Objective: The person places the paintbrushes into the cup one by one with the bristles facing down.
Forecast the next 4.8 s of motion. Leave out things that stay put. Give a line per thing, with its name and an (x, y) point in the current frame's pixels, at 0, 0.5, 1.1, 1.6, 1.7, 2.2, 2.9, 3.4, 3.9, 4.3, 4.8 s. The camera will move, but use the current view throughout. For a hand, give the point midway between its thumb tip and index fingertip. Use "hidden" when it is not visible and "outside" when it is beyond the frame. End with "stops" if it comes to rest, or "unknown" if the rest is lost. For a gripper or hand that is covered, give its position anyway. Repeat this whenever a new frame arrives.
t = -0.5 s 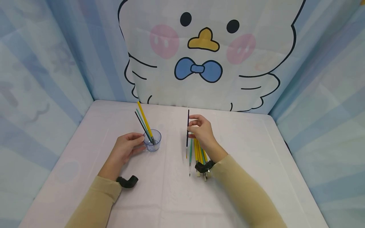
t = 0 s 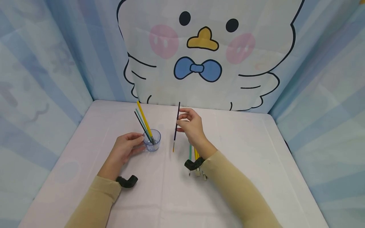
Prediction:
thin dark blue paintbrush: (176, 127) (168, 118) (157, 118) (153, 123) (152, 123) (148, 125) stops
right hand: (179, 116) (171, 108) (159, 108) (154, 114) (153, 115) (157, 118) (178, 122) (191, 125) (202, 131) (203, 137) (203, 140)

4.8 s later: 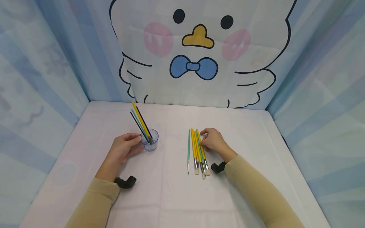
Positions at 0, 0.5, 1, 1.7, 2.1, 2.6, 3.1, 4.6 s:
wide yellow paintbrush: (203, 152) (204, 152) (203, 149) (194, 139) (185, 133) (176, 121) (165, 112) (144, 123)
right hand: (200, 139) (202, 139) (201, 136) (192, 126) (185, 119) (179, 108) (170, 100) (158, 115)

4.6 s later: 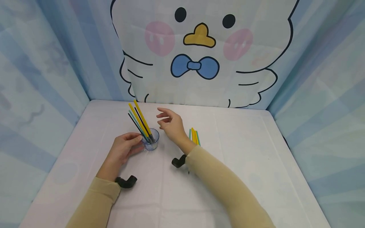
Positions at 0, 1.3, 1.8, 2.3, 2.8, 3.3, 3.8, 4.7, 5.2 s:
green paintbrush: (201, 153) (201, 153) (201, 153) (201, 153) (201, 153) (201, 152) (200, 148) (186, 132) (176, 121)
right hand: (159, 115) (188, 125) (198, 129) (201, 138) (199, 140) (199, 140) (198, 135) (186, 117) (180, 107)

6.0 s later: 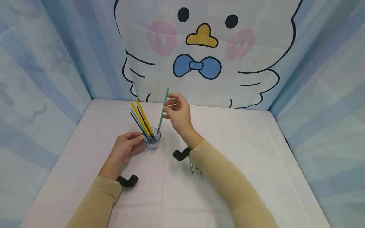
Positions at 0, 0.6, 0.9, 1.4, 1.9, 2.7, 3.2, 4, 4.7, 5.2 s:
green paintbrush: (163, 113) (155, 119) (153, 121) (148, 122) stops
right hand: (166, 101) (156, 108) (152, 111) (155, 115) (165, 118) (178, 125) (187, 127) (199, 136) (197, 141) (198, 141)

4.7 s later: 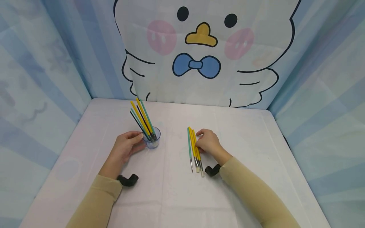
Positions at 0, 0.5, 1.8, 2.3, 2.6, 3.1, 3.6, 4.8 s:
wide yellow paintbrush: (198, 153) (199, 153) (189, 140) (179, 128) (173, 119) (164, 114) (157, 117) (151, 119)
right hand: (197, 140) (197, 140) (189, 126) (182, 113) (177, 106) (168, 102) (160, 106) (165, 116)

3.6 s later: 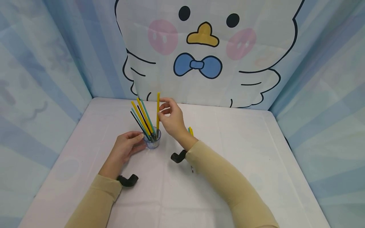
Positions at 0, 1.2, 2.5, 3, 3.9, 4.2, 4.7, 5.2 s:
right hand: (160, 106) (166, 116) (187, 123) (194, 125) (196, 136) stops

